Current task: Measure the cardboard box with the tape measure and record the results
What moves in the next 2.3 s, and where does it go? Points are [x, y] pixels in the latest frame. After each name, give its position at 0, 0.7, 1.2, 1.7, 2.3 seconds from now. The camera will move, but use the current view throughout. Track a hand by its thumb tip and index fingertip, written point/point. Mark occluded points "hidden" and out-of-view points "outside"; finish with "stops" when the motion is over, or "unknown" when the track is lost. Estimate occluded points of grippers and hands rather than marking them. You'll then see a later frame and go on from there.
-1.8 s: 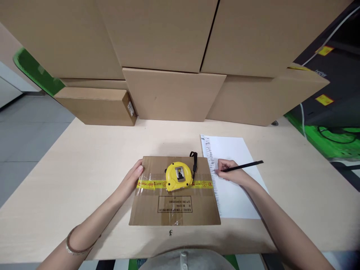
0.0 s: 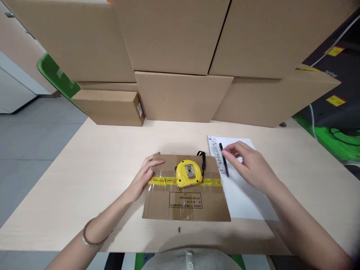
yellow tape measure: [188, 173] [171, 163] [191, 171] [238, 172] [185, 166]
left hand: [151, 169]/[163, 164] [137, 164]/[162, 163] [152, 170]/[162, 164] stops
right hand: [221, 154]/[222, 156] [163, 179]/[165, 153] [188, 180]/[185, 171] [231, 181]/[230, 174] [182, 177]/[184, 166]

